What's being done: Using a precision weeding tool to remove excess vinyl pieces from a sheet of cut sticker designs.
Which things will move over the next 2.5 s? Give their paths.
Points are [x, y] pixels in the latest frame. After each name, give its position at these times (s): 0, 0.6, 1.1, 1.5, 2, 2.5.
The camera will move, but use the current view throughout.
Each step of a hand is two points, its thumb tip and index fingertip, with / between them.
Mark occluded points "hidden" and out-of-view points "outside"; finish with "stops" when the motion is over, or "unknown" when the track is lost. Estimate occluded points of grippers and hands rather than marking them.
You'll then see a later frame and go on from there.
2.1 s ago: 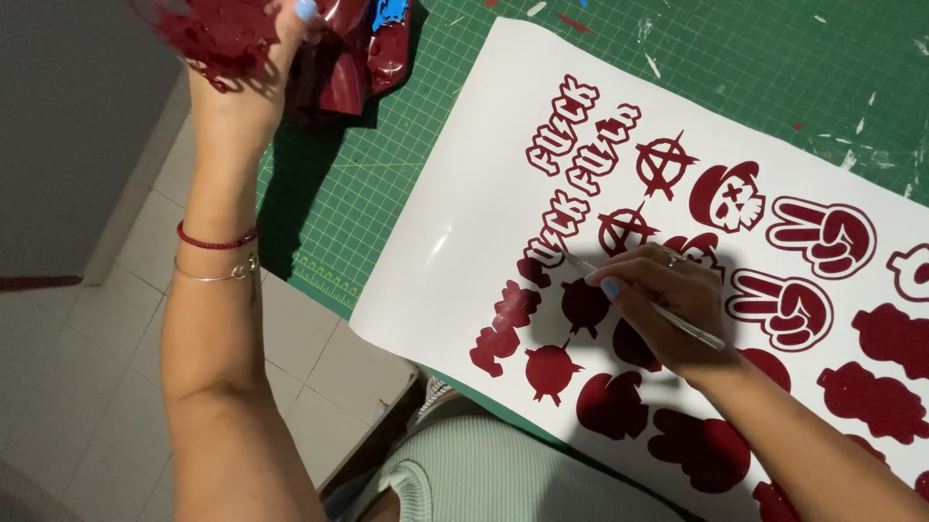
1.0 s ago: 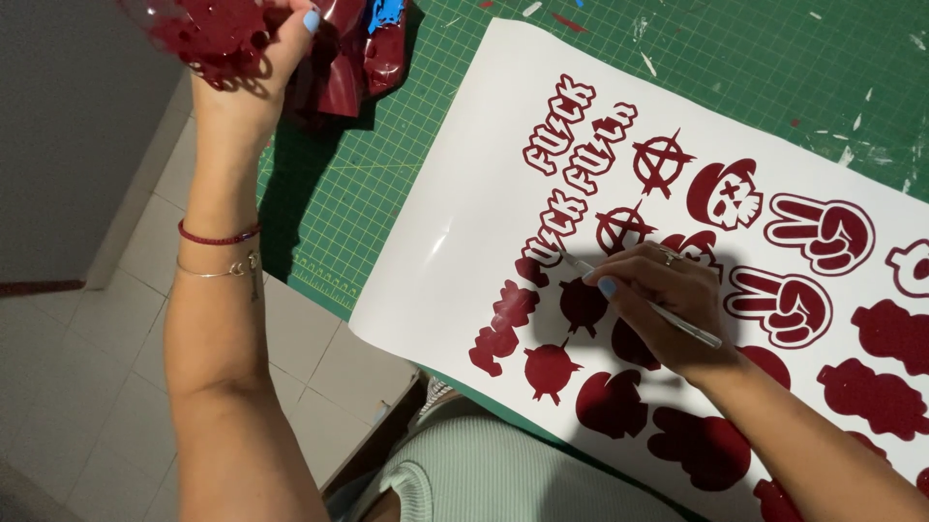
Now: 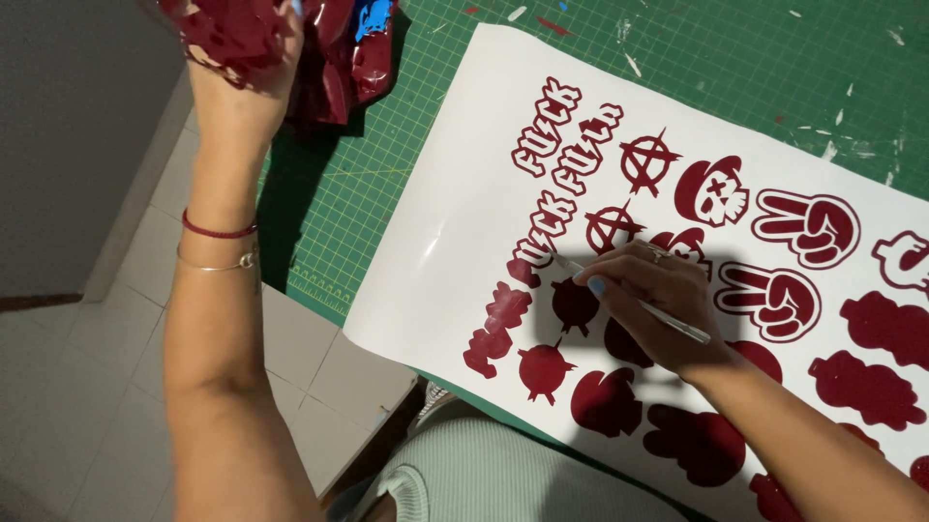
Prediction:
silver craft knife: [629, 296] [630, 297] [629, 297] [629, 296] [650, 280] [722, 222]
left hand: [277, 19]/[285, 3] [282, 9]/[281, 14] [282, 16]/[293, 4] [288, 17]/[297, 14] [301, 19]/[302, 22] [278, 27]/[300, 23]
right hand: [596, 280]/[581, 282] [596, 281]/[581, 283] [596, 280]/[581, 282] [596, 280]/[581, 282] [620, 264]/[601, 273] [702, 207]/[677, 200]

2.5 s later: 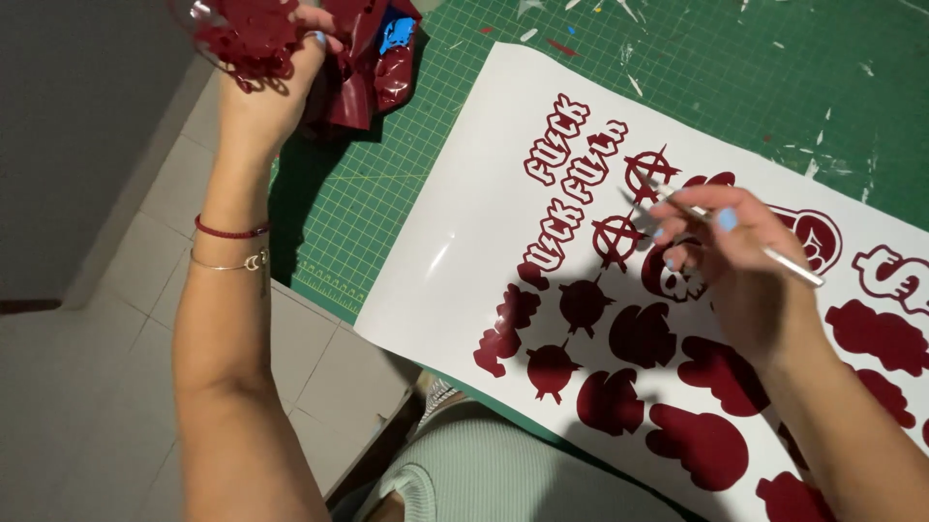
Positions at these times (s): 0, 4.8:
silver craft knife: [721, 226] [654, 253]
right hand: [704, 212]/[679, 207] [728, 224]/[705, 230]

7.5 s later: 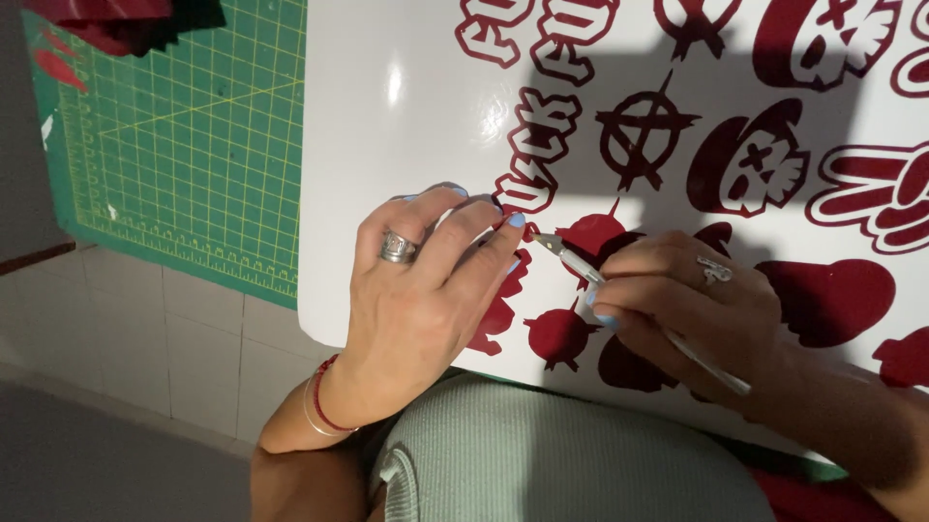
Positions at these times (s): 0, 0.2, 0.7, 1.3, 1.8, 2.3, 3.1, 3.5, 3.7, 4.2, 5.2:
silver craft knife: [636, 310] [635, 312] [642, 315] [638, 314] [639, 315] [634, 314] [629, 312] [642, 308] [647, 312] [646, 337] [636, 323]
small red vinyl letter piece: [527, 229] [527, 229] [523, 225] [520, 222] [506, 216] [487, 216] [457, 210] hidden hidden hidden hidden
left hand: [506, 226]/[509, 233] [515, 222]/[512, 233] [510, 223]/[513, 225] [514, 232]/[511, 221] [493, 222]/[501, 214] [465, 211]/[475, 210] [431, 220]/[435, 211] unknown
right hand: [612, 306]/[604, 301] [615, 312]/[597, 304] [619, 309]/[598, 302] [612, 305]/[595, 298] [612, 306]/[593, 303] [612, 307]/[593, 300] [609, 307]/[589, 300] [617, 303]/[605, 299] [623, 303]/[610, 298] [617, 328]/[604, 321] [602, 315]/[597, 304]

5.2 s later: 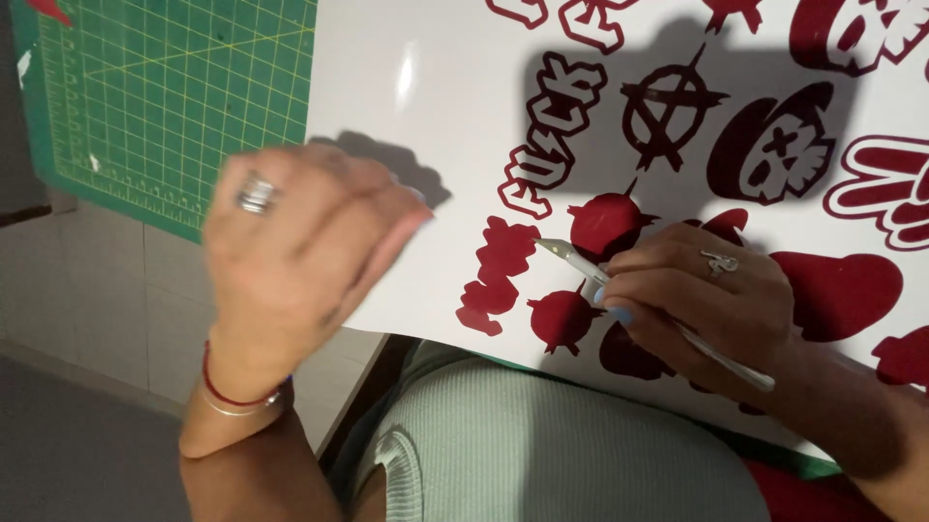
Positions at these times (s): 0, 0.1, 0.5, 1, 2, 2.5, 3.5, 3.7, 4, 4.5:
left hand: [438, 213]/[398, 198] [458, 218]/[440, 214] [492, 256]/[489, 256] [485, 246]/[480, 252] [504, 224]/[530, 227] [459, 225]/[483, 233] [501, 223]/[525, 227] [484, 213]/[508, 234] [467, 227]/[491, 243] [473, 230]/[490, 248]
right hand: [616, 302]/[610, 291] [616, 300]/[611, 295] [623, 302]/[613, 303] [619, 299]/[613, 301] [608, 301]/[600, 299] [623, 308]/[611, 305] [609, 305]/[596, 299] [613, 314]/[599, 306] [614, 310]/[602, 305] [604, 311]/[592, 301]

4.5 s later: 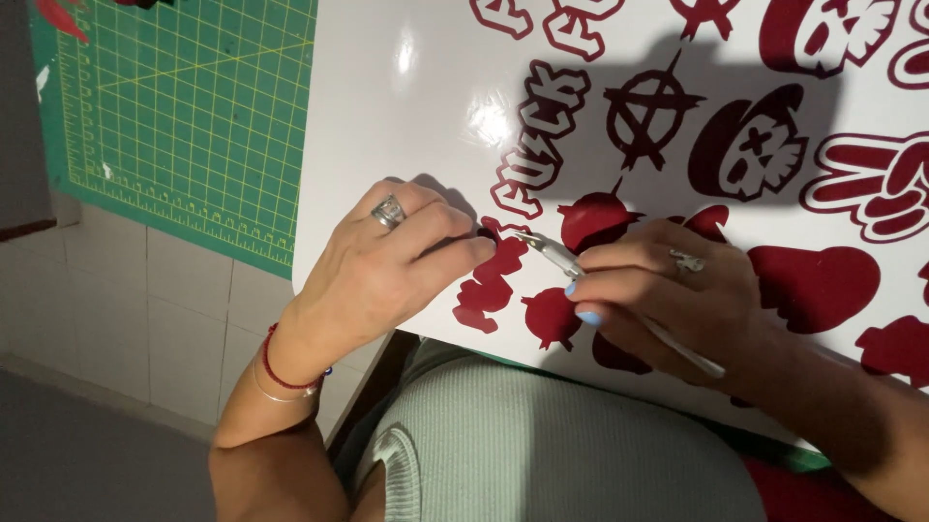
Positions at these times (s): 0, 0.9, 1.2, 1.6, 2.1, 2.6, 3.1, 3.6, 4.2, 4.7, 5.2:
silver craft knife: [618, 302] [616, 299] [615, 302] [619, 305] [639, 329] [631, 327] [626, 331] [618, 340] stops
small red vinyl letter piece: [489, 228] [493, 236] [490, 232] [487, 229] [458, 251] hidden hidden hidden hidden hidden hidden
left hand: [466, 226]/[482, 242] [484, 234]/[481, 254] [481, 243]/[489, 255] [470, 248]/[484, 243] [450, 254]/[435, 274] [452, 267]/[470, 255] [470, 257]/[462, 256] [477, 235]/[482, 250] [492, 248]/[487, 246] [490, 248]/[484, 250] [482, 241]/[489, 248]
right hand: [591, 298]/[580, 290] [599, 293]/[576, 287] [600, 294]/[577, 285] [600, 293]/[582, 289] [607, 317]/[594, 313] [599, 309]/[586, 313] [596, 316]/[585, 313] [586, 335]/[585, 324] [581, 340]/[583, 327] [592, 332]/[587, 321] [586, 334]/[578, 320]

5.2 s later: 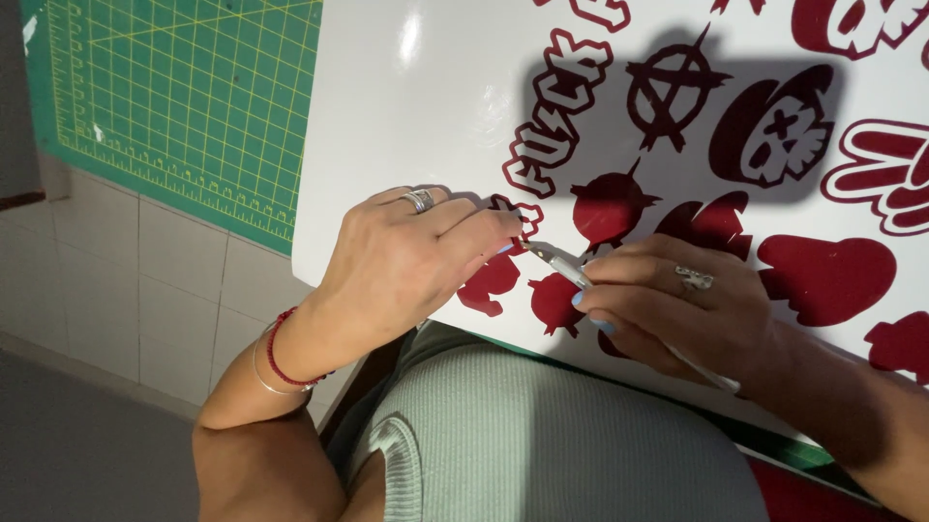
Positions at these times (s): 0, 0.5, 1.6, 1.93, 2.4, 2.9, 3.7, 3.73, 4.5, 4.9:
silver craft knife: [631, 315] [633, 320] [631, 321] [627, 319] [624, 318] [623, 320] [624, 334] [624, 335] [597, 351] [601, 355]
small red vinyl letter piece: [515, 244] [512, 241] [509, 232] [506, 232] [492, 220] [461, 215] [412, 264] [417, 265] [439, 267] [440, 269]
left hand: [492, 218]/[499, 226] [491, 236]/[476, 247] [484, 232]/[475, 234] [476, 228]/[475, 221] [472, 210]/[474, 200] [437, 214]/[466, 177] [446, 239]/[463, 237] [446, 242]/[464, 237] [450, 252]/[467, 240] [446, 250]/[463, 245]
right hand: [599, 314]/[590, 301] [606, 315]/[594, 308] [601, 313]/[588, 305] [600, 319]/[579, 303] [596, 314]/[579, 302] [594, 319]/[582, 310] [596, 338]/[591, 325] [595, 338]/[592, 326] [566, 374]/[581, 351] [562, 366]/[571, 348]

